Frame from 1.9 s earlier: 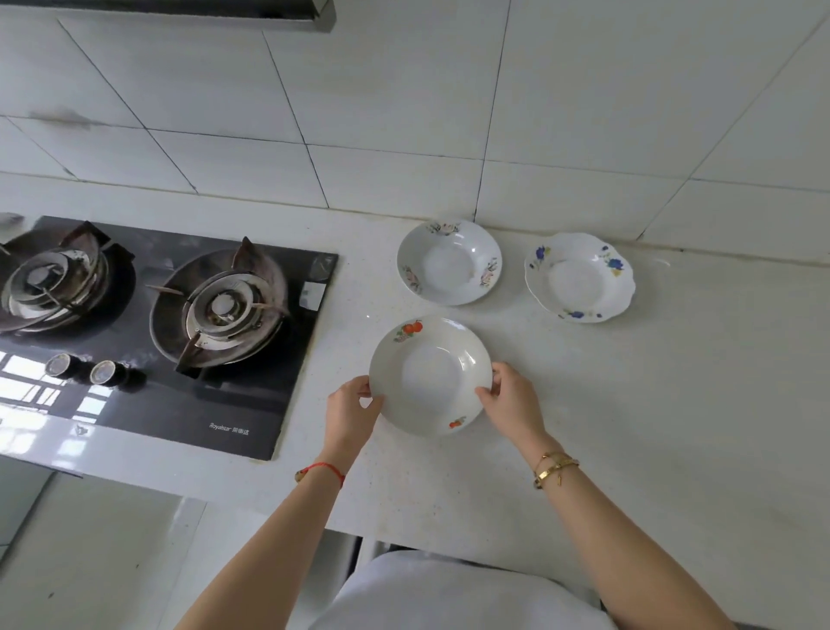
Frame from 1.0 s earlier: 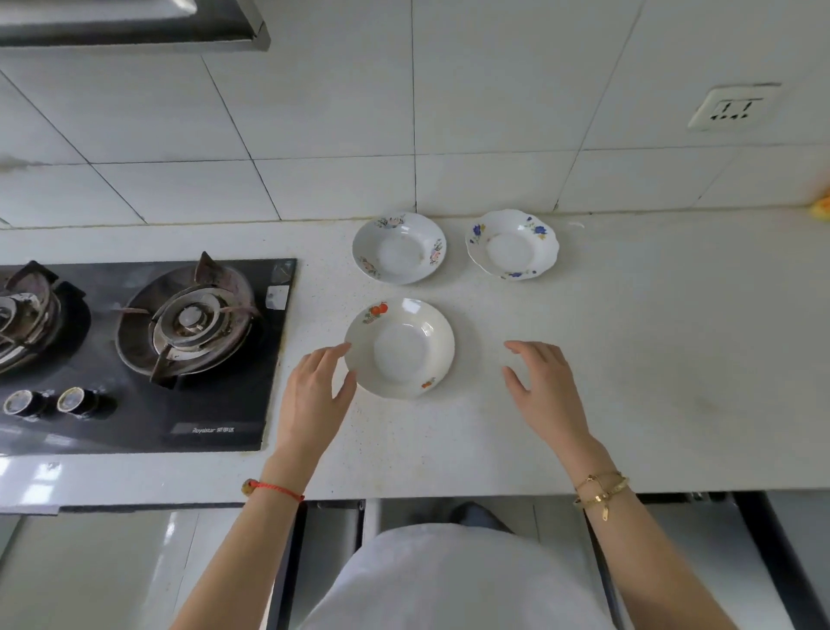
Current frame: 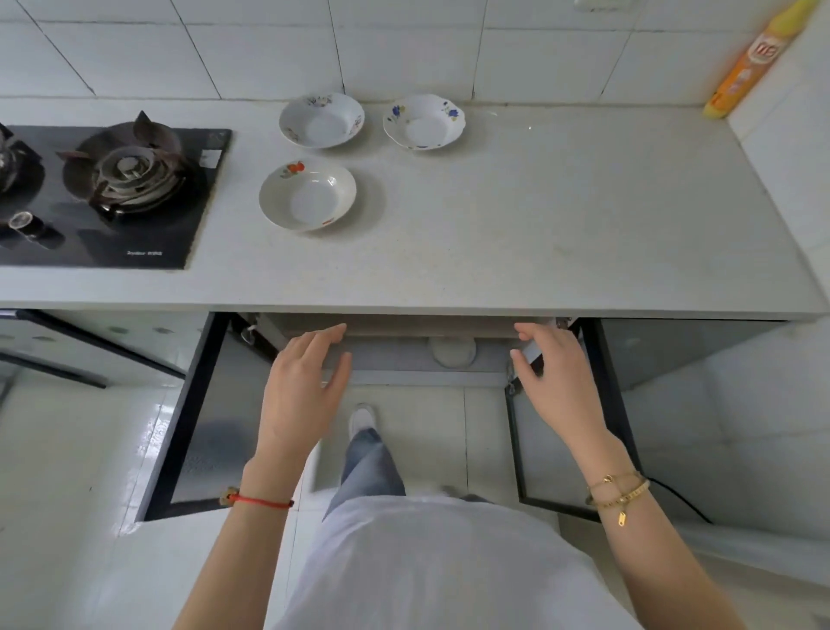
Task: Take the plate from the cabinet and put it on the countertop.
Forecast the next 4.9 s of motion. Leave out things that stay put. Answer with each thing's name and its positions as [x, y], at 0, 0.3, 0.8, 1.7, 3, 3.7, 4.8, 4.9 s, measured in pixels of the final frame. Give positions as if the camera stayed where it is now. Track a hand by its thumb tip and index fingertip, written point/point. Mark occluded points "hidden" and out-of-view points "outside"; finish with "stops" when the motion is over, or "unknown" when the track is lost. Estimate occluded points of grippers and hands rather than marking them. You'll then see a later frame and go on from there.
white plate with pink flowers: [453, 349] [453, 349] [453, 349] [453, 349] [447, 359] [444, 395] [441, 219] [441, 198]
left hand: [344, 357]/[342, 329] [360, 423]/[356, 391] [355, 434]/[355, 405] [413, 368]/[411, 358] [424, 363]/[423, 361] [410, 408]/[409, 397] [393, 244]/[396, 238] [395, 227]/[397, 220]
right hand: [516, 352]/[518, 326] [543, 411]/[543, 386] [540, 434]/[543, 411] [488, 376]/[493, 368] [467, 364]/[470, 359] [475, 409]/[479, 399] [486, 240]/[485, 230] [484, 217]/[482, 210]

